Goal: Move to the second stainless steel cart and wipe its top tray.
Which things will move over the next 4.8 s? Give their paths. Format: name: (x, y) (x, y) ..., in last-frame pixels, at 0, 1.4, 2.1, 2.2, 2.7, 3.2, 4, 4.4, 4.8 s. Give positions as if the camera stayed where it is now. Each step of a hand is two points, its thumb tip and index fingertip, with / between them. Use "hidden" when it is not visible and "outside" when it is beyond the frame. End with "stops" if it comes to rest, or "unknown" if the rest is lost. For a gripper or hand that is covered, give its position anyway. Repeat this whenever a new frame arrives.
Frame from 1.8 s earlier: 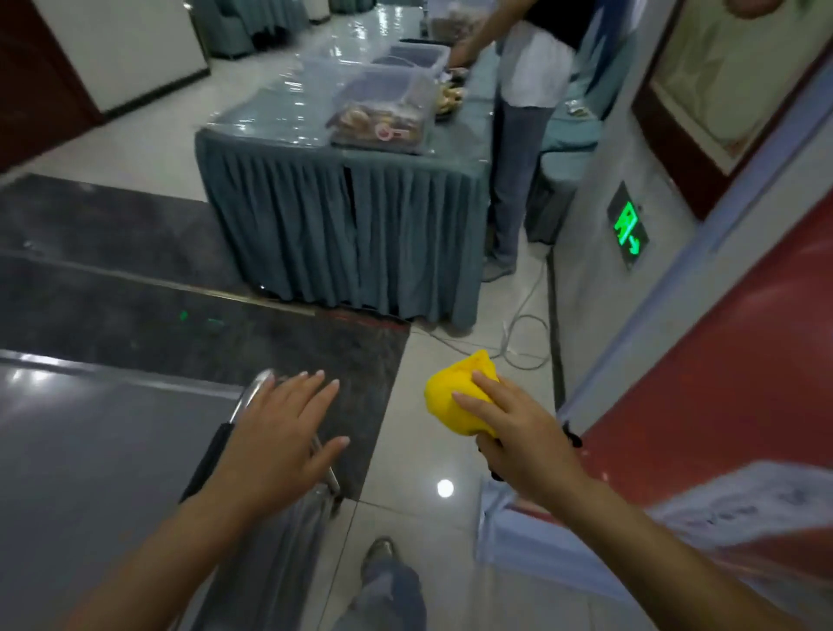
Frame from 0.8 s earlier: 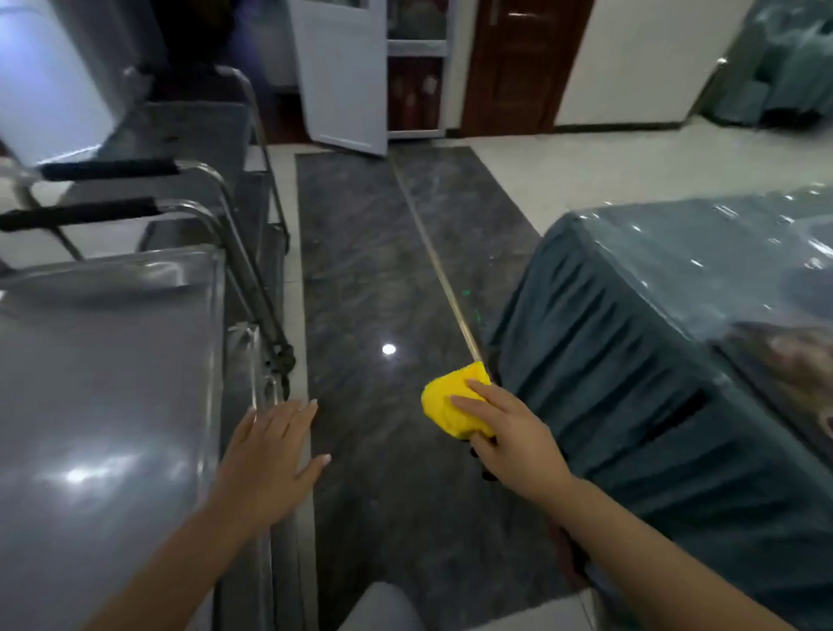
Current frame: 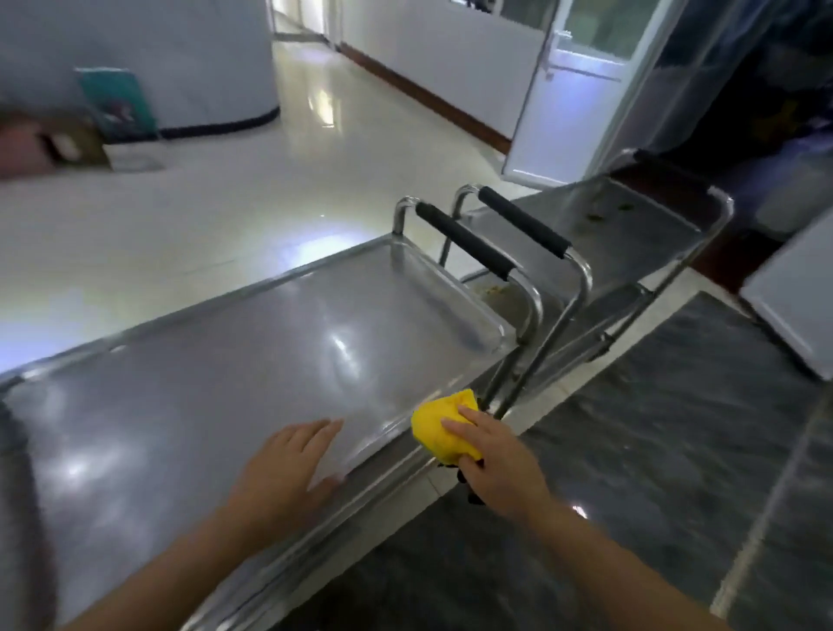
yellow cleaning cloth with black trim: (446, 427) (347, 450) (339, 421) (318, 426) (302, 436) (260, 493) (201, 474) (176, 544) (116, 589)
left hand: (344, 464)/(341, 409) (292, 530)/(236, 536) (287, 535)/(237, 526) (283, 532)/(233, 527) (278, 533)/(230, 533) (266, 548)/(226, 537) (216, 582)/(172, 582) (204, 590)/(161, 602) (202, 592)/(132, 623)
right hand: (463, 455)/(443, 418) (352, 461)/(339, 441) (337, 427)/(334, 406) (313, 436)/(308, 418) (305, 440)/(292, 425) (271, 505)/(248, 489) (199, 485)/(183, 466) (191, 544)/(159, 538) (124, 608)/(96, 601)

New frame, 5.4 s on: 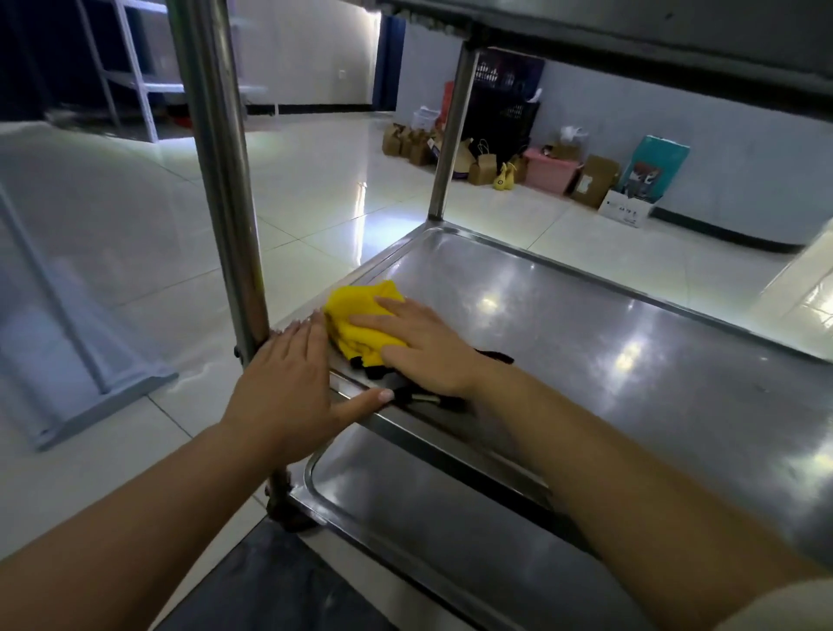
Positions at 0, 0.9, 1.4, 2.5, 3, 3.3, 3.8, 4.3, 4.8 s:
yellow cleaning cloth with black trim: (363, 324) (721, 391) outside outside (690, 358) outside (791, 418) outside outside
left hand: (389, 391)/(326, 309) (544, 397)/(513, 387) (746, 465)/(693, 435) (822, 517)/(730, 425) (766, 471)/(709, 391) (772, 472)/(713, 411) (766, 477)/(708, 434) (770, 477)/(715, 431) (792, 491)/(715, 454)
right hand: (375, 345)/(347, 315) (698, 392)/(703, 371) outside outside (676, 385)/(670, 351) outside (795, 436)/(782, 393) outside outside

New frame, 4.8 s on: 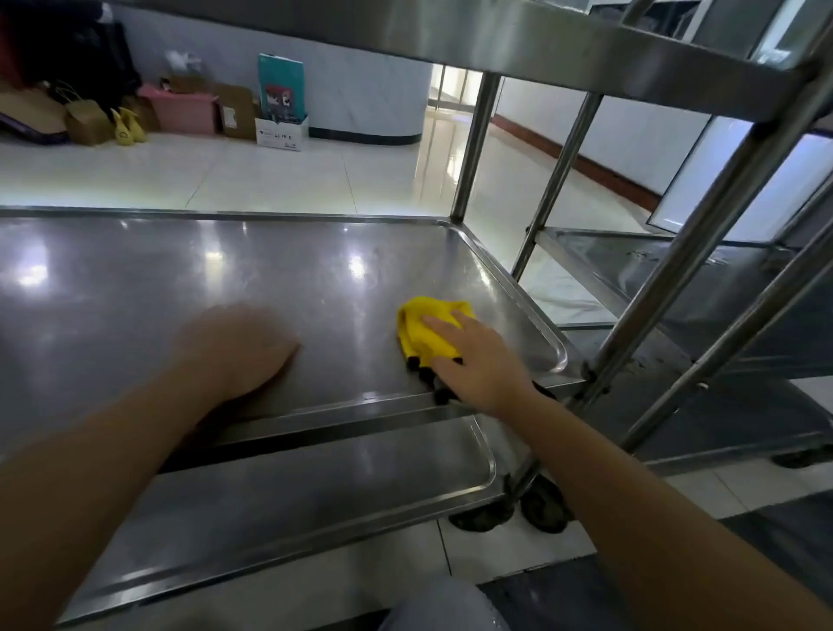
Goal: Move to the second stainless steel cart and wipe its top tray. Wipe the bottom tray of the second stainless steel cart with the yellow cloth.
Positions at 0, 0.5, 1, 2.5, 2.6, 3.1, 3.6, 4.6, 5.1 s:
yellow cleaning cloth with black trim: (433, 333) (300, 359) (410, 346) (283, 472) (288, 473) (367, 430) (308, 454) (136, 515) (172, 516)
left hand: (298, 333)/(264, 334) (213, 410)/(206, 373) (215, 408)/(202, 379) (208, 567)/(191, 520) (212, 569)/(192, 520) (220, 577)/(191, 522) (59, 585)/outside outside outside
right hand: (433, 352)/(427, 312) (292, 393)/(281, 348) (399, 369)/(396, 330) (275, 507)/(266, 473) (296, 507)/(278, 474) (343, 444)/(355, 421) (308, 483)/(302, 450) (128, 550)/(125, 517) (184, 547)/(165, 517)

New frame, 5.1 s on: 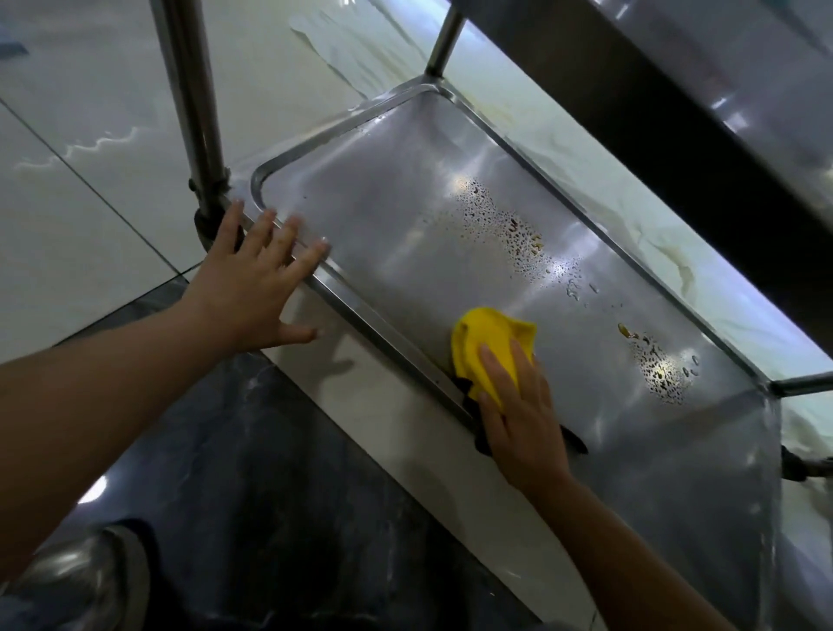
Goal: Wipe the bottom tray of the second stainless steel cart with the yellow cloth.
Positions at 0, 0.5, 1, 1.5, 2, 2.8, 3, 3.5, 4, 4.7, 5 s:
yellow cleaning cloth with black trim: (492, 351) (314, 177) (428, 248) (467, 253) (515, 270) (526, 271) (446, 200) (470, 228) (618, 357) (767, 502) (661, 432)
left hand: (327, 327)/(323, 231) (337, 302)/(293, 209) (329, 304)/(291, 212) (349, 275)/(326, 233) (430, 312)/(395, 238) (432, 315)/(379, 235) (432, 314)/(375, 238) (426, 319)/(399, 250) (476, 359)/(454, 299) (571, 443)/(545, 371) (615, 481)/(594, 401)
right hand: (482, 389)/(484, 345) (308, 189)/(301, 167) (417, 274)/(416, 240) (445, 278)/(455, 245) (490, 282)/(505, 256) (502, 283)/(516, 256) (423, 219)/(432, 189) (454, 253)/(460, 221) (580, 356)/(601, 336) (737, 507)/(759, 486) (627, 446)/(646, 416)

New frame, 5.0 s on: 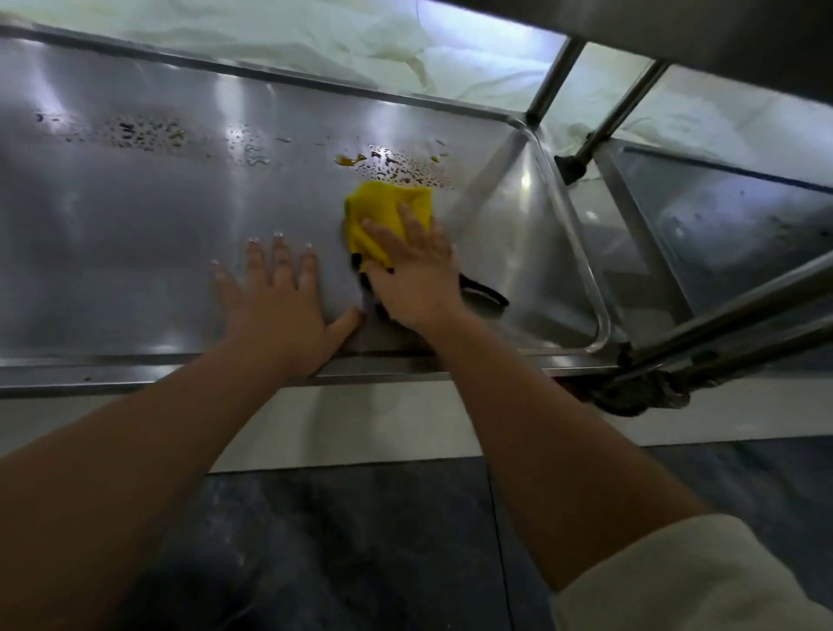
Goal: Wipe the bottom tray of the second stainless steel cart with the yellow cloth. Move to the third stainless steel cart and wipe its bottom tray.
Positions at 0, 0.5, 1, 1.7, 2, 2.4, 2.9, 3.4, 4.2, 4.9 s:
yellow cleaning cloth with black trim: (388, 222) (560, 263) (495, 315) hidden hidden hidden hidden hidden hidden hidden
left hand: (360, 303)/(306, 242) (364, 304)/(308, 249) (277, 421)/(245, 329) unknown
right hand: (368, 261)/(369, 218) (533, 284)/(549, 250) (516, 365)/(490, 298) unknown

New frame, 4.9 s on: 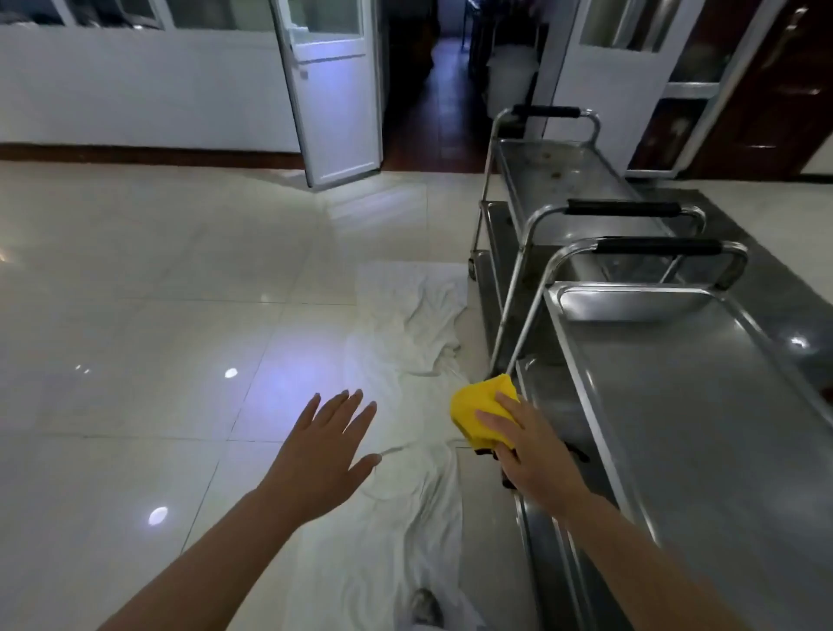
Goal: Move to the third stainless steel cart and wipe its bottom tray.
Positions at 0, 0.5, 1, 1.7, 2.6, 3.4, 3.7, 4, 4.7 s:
yellow cleaning cloth with black trim: (485, 412) (511, 325) (527, 350) (523, 477) (532, 472) (543, 435) (532, 454) (547, 428) (569, 445)
left hand: (383, 448)/(371, 407) (451, 318)/(442, 316) (492, 313)/(513, 306) (499, 437)/(515, 426) (513, 464)/(525, 432) (512, 453)/(530, 422) (517, 450)/(533, 420) (518, 454)/(533, 420) (521, 460)/(536, 425)
right hand: (500, 441)/(480, 412) (515, 344)/(506, 323) (513, 366)/(523, 349) (514, 489)/(522, 475) (518, 476)/(532, 469) (534, 437)/(544, 428) (528, 463)/(535, 450) (540, 432)/(549, 423) (557, 438)/(576, 443)

